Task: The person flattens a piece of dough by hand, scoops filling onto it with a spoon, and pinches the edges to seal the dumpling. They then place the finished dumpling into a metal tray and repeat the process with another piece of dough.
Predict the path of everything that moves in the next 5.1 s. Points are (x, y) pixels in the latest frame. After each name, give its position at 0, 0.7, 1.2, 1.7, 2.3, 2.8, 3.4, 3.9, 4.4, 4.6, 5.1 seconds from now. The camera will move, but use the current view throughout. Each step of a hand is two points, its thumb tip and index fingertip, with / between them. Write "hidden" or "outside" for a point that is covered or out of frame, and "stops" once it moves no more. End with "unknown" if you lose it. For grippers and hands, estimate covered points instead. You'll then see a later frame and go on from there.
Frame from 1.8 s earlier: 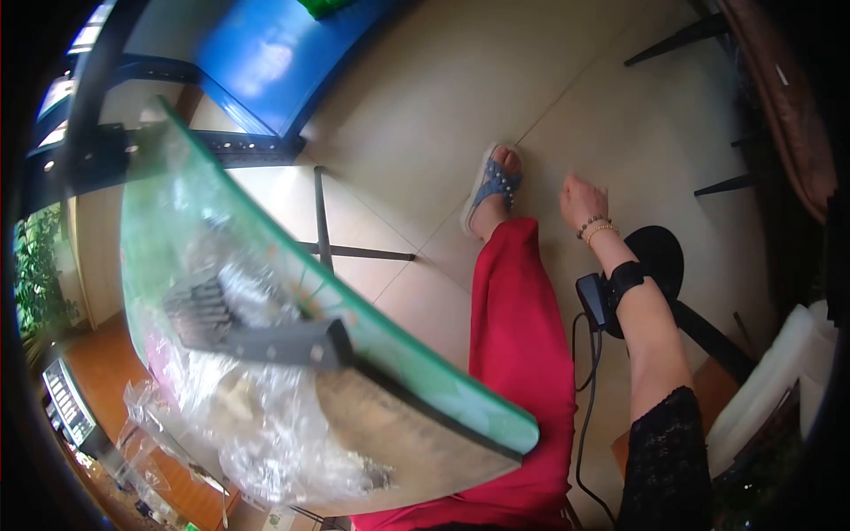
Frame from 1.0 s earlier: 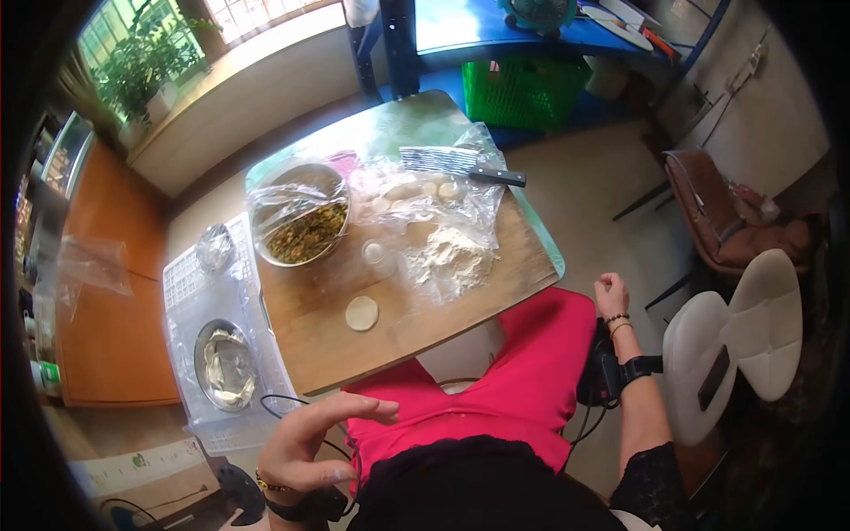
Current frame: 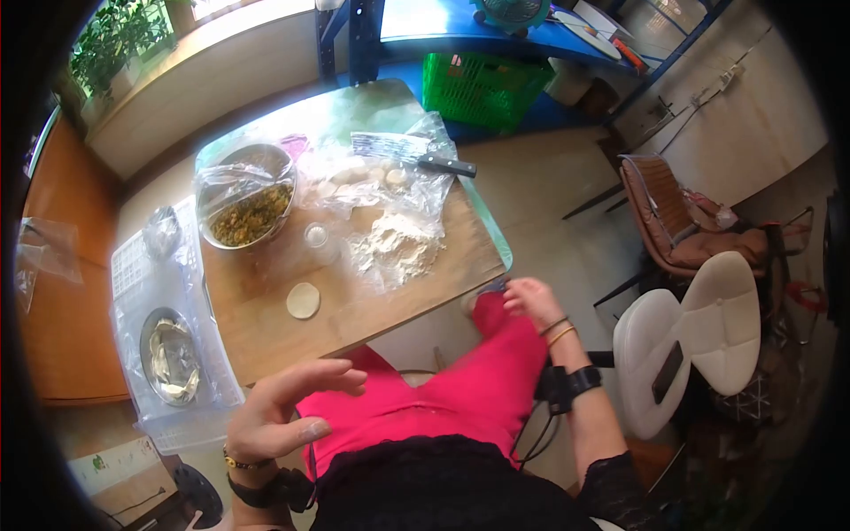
small clear cup: (317, 240) (317, 240) (317, 240) (321, 235) (417, 283) (379, 278) (308, 269) (295, 286) (290, 292) (310, 266) (320, 293)
left hand: (330, 432)/(343, 362) (263, 362)/(266, 338) (286, 308)/(276, 291) (334, 325)/(306, 282) (340, 330)/(335, 289) (345, 350)/(324, 307) (345, 355)/(323, 319) (341, 362)/(318, 326) (337, 365)/(312, 329) (336, 351)/(308, 318) (363, 364)/(345, 330)
right hand: (511, 284)/(508, 287) (478, 278)/(475, 280) (337, 270)/(334, 240) (324, 248)/(327, 221) (436, 268)/(397, 262) (368, 299)/(375, 268) (307, 286)/(301, 243) (298, 296)/(283, 256) (293, 305)/(278, 263) (300, 278)/(295, 234) (318, 302)/(305, 259)

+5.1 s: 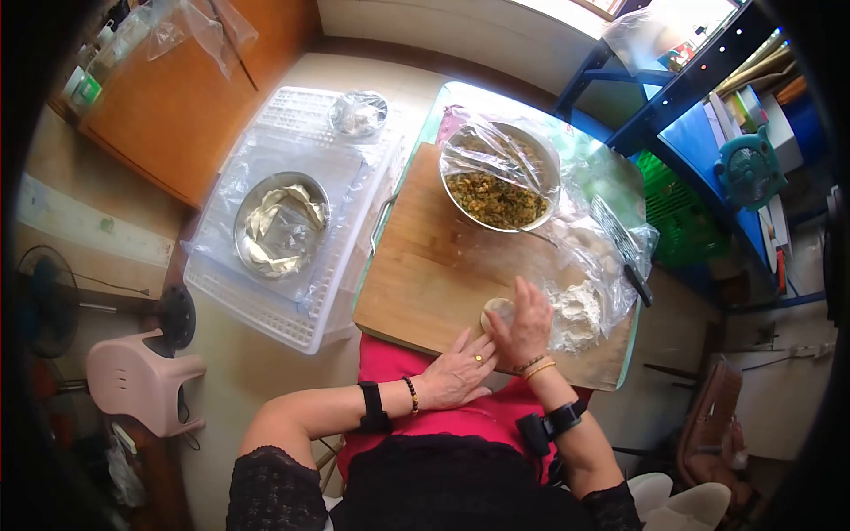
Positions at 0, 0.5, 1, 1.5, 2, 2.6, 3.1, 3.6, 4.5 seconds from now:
round dough wrapper: (495, 316) (492, 314) (483, 308) (473, 307) (467, 306) (490, 312) (491, 310) (479, 293) (478, 298)
small clear cup: (506, 313) hidden hidden hidden hidden hidden hidden hidden (539, 287)
left hand: (488, 392)/(497, 355) (493, 386)/(499, 352) (491, 381)/(496, 342) (483, 377)/(486, 336) (473, 377)/(474, 336) (490, 385)/(499, 345) (494, 383)/(497, 343) (487, 373)/(492, 332) (492, 356)/(489, 315)
right hand: (493, 316)/(518, 278) (492, 321)/(506, 281) (479, 317)/(496, 275) (479, 309)/(491, 269) (467, 310)/(481, 271) (491, 322)/(508, 284) (491, 313)/(507, 273) (483, 303)/(497, 264) (521, 281)/(547, 247)

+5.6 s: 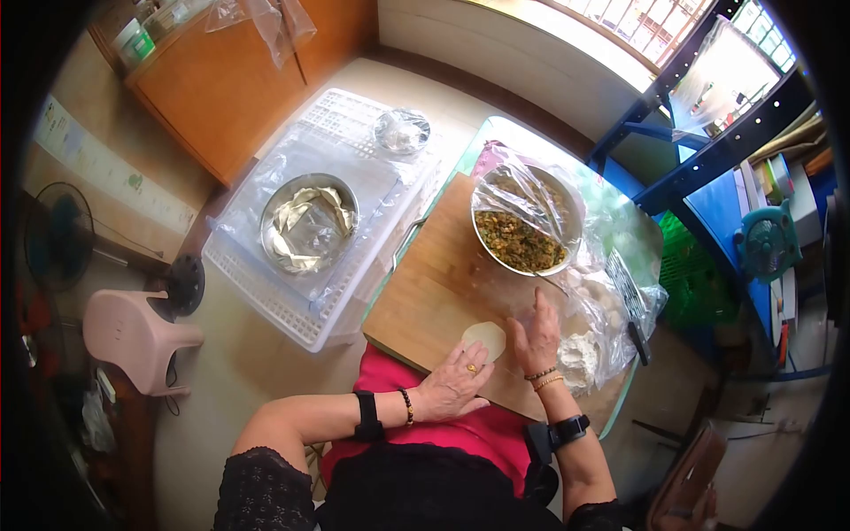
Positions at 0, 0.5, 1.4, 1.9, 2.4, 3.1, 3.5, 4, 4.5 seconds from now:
small clear cup: (526, 323) (530, 313) (490, 342) (489, 339) (518, 325) (528, 333) (538, 327) (528, 324) (537, 316)
left hand: (483, 405)/(490, 365) (481, 390)/(483, 349) (479, 412)/(489, 378) (473, 407)/(486, 374) (471, 393)/(481, 357) (490, 401)/(500, 365) (487, 407)/(499, 371) (481, 406)/(494, 369) (478, 394)/(483, 355)
right hand: (508, 323)/(537, 291) (513, 310)/(543, 279) (488, 347)/(510, 310) (484, 346)/(504, 308) (509, 330)/(531, 295) (518, 346)/(541, 311) (521, 325)/(553, 296) (512, 323)/(540, 294) (518, 318)/(550, 289)

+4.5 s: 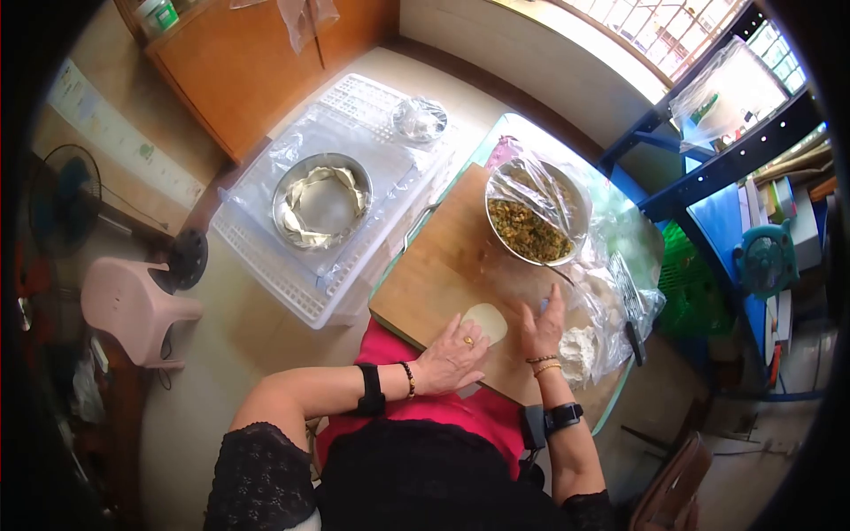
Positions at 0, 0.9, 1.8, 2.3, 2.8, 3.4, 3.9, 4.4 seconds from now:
round dough wrapper: (485, 324) (496, 332) (502, 330) (497, 326) (494, 324) (515, 338) (514, 334) (503, 325)
small clear cup: (541, 305) (532, 317) (520, 331) (506, 328) (504, 325) (547, 325) (554, 315) (546, 307)
left hand: (479, 378)/(487, 339) (485, 390)/(496, 351) (481, 397)/(493, 364) (481, 392)/(495, 357) (480, 383)/(486, 346) (498, 384)/(507, 350) (489, 384)/(506, 350) (486, 376)/(498, 341)
right hand: (521, 307)/(554, 280) (517, 329)/(546, 297) (503, 334)/(535, 307) (495, 335)/(519, 303) (495, 327)/(525, 294) (534, 333)/(565, 305) (537, 315)/(569, 295) (528, 311)/(560, 287)

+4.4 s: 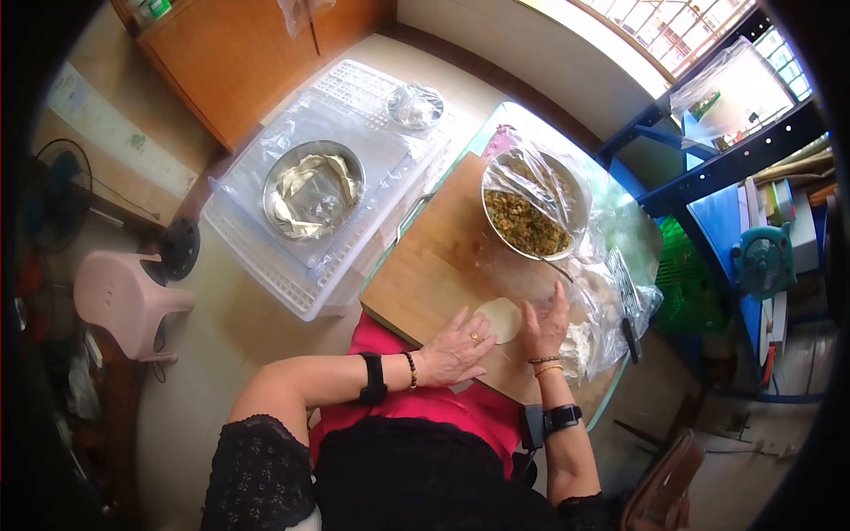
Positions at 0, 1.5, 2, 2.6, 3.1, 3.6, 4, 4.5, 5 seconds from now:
round dough wrapper: (498, 320) (490, 325) (487, 323) (480, 318) (473, 315) (465, 313) (469, 312) (496, 332) (485, 322)
small clear cup: (542, 303) (544, 302) (516, 297) (505, 307) (477, 316) (513, 309) (527, 310) (510, 334) (494, 324)
left hand: (480, 372)/(492, 337) (476, 387)/(486, 353) (471, 387)/(484, 354) (462, 381)/(478, 347) (450, 381)/(467, 351) (456, 363)/(468, 331) (464, 351)/(467, 316) (473, 393)/(490, 364) (468, 383)/(484, 346)
right hand: (524, 306)/(558, 282) (524, 299)/(557, 277) (496, 298)/(531, 272) (490, 307)/(520, 279) (465, 324)/(489, 289) (500, 308)/(532, 277) (507, 305)/(545, 284) (498, 334)/(530, 306) (490, 329)/(516, 297)

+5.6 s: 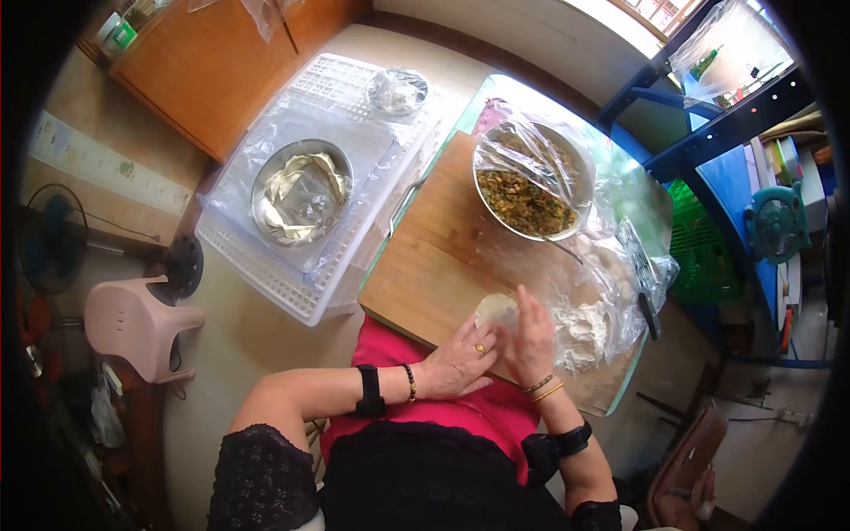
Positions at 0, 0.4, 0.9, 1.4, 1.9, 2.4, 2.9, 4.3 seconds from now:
round dough wrapper: (495, 315) (499, 318) (491, 309) (476, 300) (501, 313) (497, 313) (493, 306) (487, 305)
small clear cup: (509, 319) (548, 294) (545, 286) (540, 293) (516, 322) (521, 310) (558, 299) (516, 309)
left hand: (486, 383)/(495, 347) (482, 382)/(496, 347) (479, 368)/(489, 331) (469, 349)/(472, 311) (490, 384)/(506, 352) (489, 370)/(497, 337) (488, 360)/(494, 324) (482, 359)/(485, 322)
right hand: (504, 324)/(527, 285) (525, 292)/(561, 266) (523, 282)/(558, 258) (519, 290)/(550, 266) (510, 330)/(536, 295) (512, 314)/(541, 279) (542, 297)/(577, 269) (499, 312)/(532, 279)

